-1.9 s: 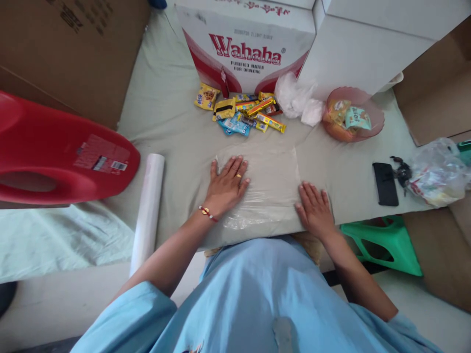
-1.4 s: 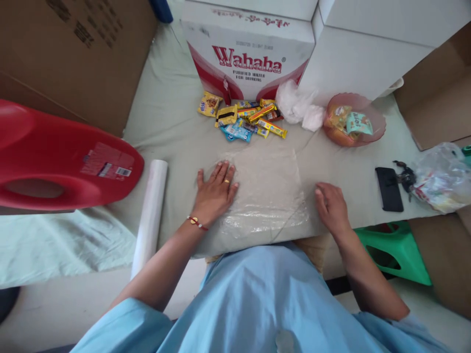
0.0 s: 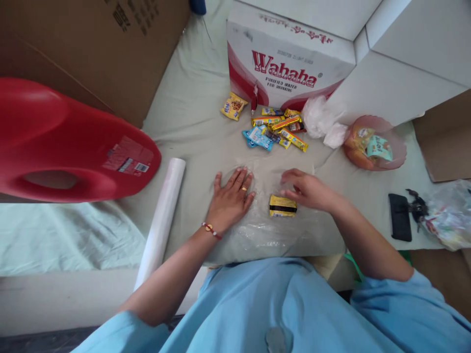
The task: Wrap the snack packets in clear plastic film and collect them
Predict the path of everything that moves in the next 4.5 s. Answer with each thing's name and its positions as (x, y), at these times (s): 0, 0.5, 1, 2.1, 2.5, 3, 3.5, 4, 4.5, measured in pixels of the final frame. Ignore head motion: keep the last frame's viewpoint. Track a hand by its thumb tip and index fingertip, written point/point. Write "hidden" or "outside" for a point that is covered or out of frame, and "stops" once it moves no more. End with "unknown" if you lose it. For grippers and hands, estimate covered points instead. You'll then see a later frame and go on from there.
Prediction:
yellow snack packet: (283, 206) (283, 206) (283, 206) (283, 206) (279, 214) (272, 202) stops
yellow snack packet: (234, 106) (228, 107) (326, 179) (282, 206) (279, 206) (272, 194) (271, 194) (271, 196) (275, 198)
left hand: (253, 193)/(255, 174) (254, 193)/(254, 175) (254, 194)/(255, 174) (253, 192)/(253, 174) (253, 192)/(254, 175) (254, 193)/(254, 174) (254, 192)/(255, 174) (254, 192)/(254, 175) (247, 190)/(245, 171)
right hand: (280, 194)/(279, 187) (214, 117)/(221, 115) (337, 168)/(327, 171) (288, 216)/(282, 198) (286, 214)/(278, 196) (277, 204)/(268, 185) (274, 204)/(266, 185) (273, 205)/(266, 188) (273, 208)/(273, 182)

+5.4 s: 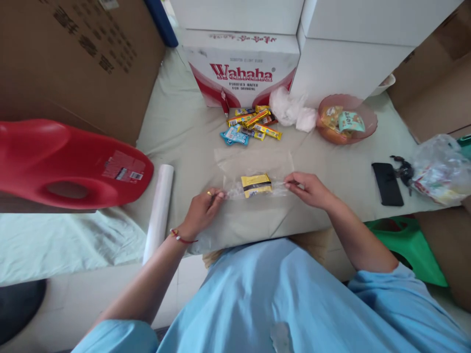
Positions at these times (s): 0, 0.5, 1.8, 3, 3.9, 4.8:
clear plastic film sheet: (255, 183) (255, 179) (266, 181) (255, 180) (257, 175) (250, 175)
yellow snack packet: (257, 189) (257, 189) (258, 186) (253, 181) (250, 174) (248, 175)
yellow snack packet: (256, 183) (256, 183) (259, 182) (253, 178) (249, 171) (247, 173)
left hand: (223, 194)/(225, 199) (223, 179)/(223, 187) (253, 187)/(260, 181) (246, 172)/(222, 155) (261, 184)/(264, 180) (260, 199)/(259, 173)
right hand: (286, 185)/(285, 188) (276, 168)/(270, 165) (270, 157)/(270, 157) (257, 192)/(245, 186) (263, 202)/(252, 202) (256, 166)/(262, 168)

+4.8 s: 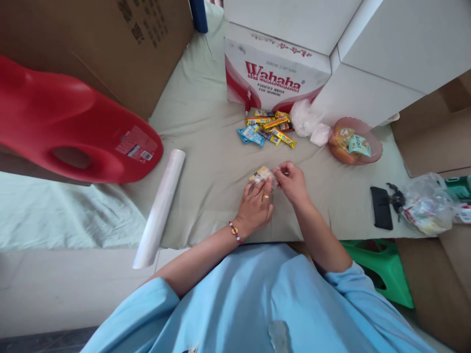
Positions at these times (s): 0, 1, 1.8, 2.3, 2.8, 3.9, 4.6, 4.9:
clear plastic film sheet: (263, 177) (268, 181) (293, 188) (360, 150) (358, 147) (361, 150) stops
yellow snack packet: (263, 177) (268, 181) (293, 188) (360, 150) (358, 147) (361, 150) stops
yellow snack packet: (263, 176) (268, 180) (293, 186) (360, 149) (358, 146) (361, 150) stops
clear plastic film sheet: hidden hidden hidden hidden hidden (302, 150) (296, 185) (285, 185)
left hand: (268, 203)/(273, 177) (242, 193)/(247, 189) (289, 188)/(284, 178) (288, 184)/(287, 181) (291, 184)/(289, 180) (285, 175)/(288, 179) (286, 181)/(279, 176) (292, 178)/(285, 180)
right hand: (272, 170)/(276, 173) (273, 185)/(269, 176) (300, 188)/(299, 183) (369, 146)/(366, 146) (371, 147)/(369, 146) (318, 149)/(318, 155) (310, 171)/(309, 177) (299, 171)/(298, 176)

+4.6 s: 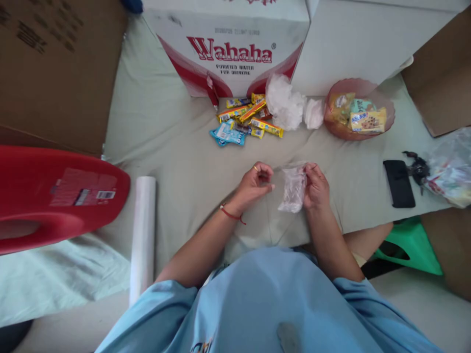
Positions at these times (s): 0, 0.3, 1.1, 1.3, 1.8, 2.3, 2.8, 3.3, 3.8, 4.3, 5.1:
clear plastic film sheet: (292, 186) (278, 189) (265, 187) (262, 189) (271, 171) (264, 173) (262, 167) (276, 196) (273, 215) (274, 216) (267, 210)
left hand: (278, 186)/(270, 179) (284, 183)/(278, 182) (270, 173)/(267, 172) (270, 175)/(261, 169) (240, 154)/(234, 157) (226, 149)/(227, 168) (226, 157)/(236, 172) (215, 163)/(223, 179) (213, 182)/(206, 180) (253, 207)/(254, 190) (245, 194)/(246, 175)
right hand: (306, 166)/(307, 170) (292, 171)/(292, 174) (299, 173)/(300, 175) (298, 174)/(300, 176) (321, 183)/(324, 186) (318, 188)/(316, 190) (271, 188)/(282, 172) (305, 192)/(305, 195) (301, 185)/(305, 189) (293, 178)/(290, 179) (287, 176)/(281, 176)

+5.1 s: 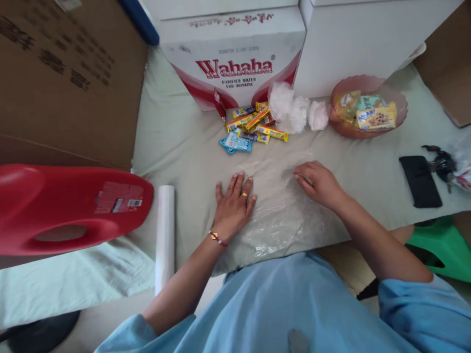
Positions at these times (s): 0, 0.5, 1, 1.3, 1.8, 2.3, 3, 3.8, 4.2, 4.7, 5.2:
crumpled plastic film wad: (290, 109) (290, 109) (290, 109) (295, 94) (284, 97) (284, 97) (284, 97) (284, 97) (310, 92) (310, 104) (310, 104)
brown snack packet: (268, 120) (268, 120) (268, 120) (268, 120) (266, 117) (276, 119) (267, 211) stops
red snack packet: (220, 105) (220, 105) (220, 105) (220, 105) (220, 105) (220, 105) (220, 105) (220, 105) (220, 105) (220, 105) (253, 134)
right hand: (293, 178)/(287, 178) (244, 141)/(244, 141) (234, 144)/(233, 136) (293, 111)/(292, 105) (263, 122)/(275, 109) (279, 128)/(284, 119) (283, 213)/(265, 206) (272, 179)/(266, 171) (296, 106)/(294, 90) (230, 114)/(225, 97) (255, 130)/(251, 129)

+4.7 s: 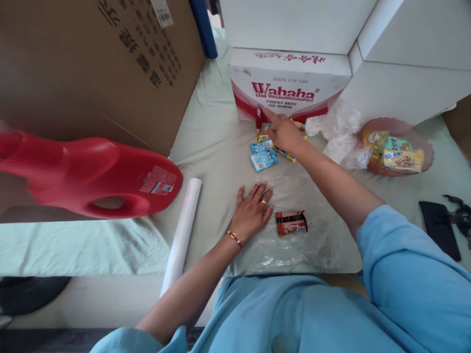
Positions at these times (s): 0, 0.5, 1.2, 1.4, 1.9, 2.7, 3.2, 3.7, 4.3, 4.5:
clear plastic film sheet: (293, 225) (293, 225) (293, 225) (293, 225) (293, 225) (296, 217) (294, 209) (291, 201) (282, 203) (281, 204)
brown snack packet: (291, 223) (291, 223) (291, 223) (287, 231) (288, 222) (293, 217) (293, 217) (293, 217) hidden hidden
red snack packet: (258, 119) (285, 150) (288, 222) (285, 221) (288, 214) (294, 213) (294, 213) (294, 213) (290, 214) (288, 212)
left hand: (272, 206)/(274, 190) (272, 206)/(273, 190) (272, 205)/(272, 190) (272, 205)/(272, 190) (271, 205)/(272, 189) (260, 239)/(262, 239) (257, 214)/(252, 215) (267, 227)/(278, 220) (285, 221)/(297, 216) (272, 219)/(284, 216)
right hand: (267, 129)/(265, 114) (289, 148)/(283, 145) (299, 232)/(288, 213) (292, 225)/(283, 214) (297, 220)/(288, 205) (334, 253)/(324, 250) (324, 207)/(321, 210) (312, 188)/(307, 176) (298, 213)/(288, 209) (295, 225)/(280, 212)

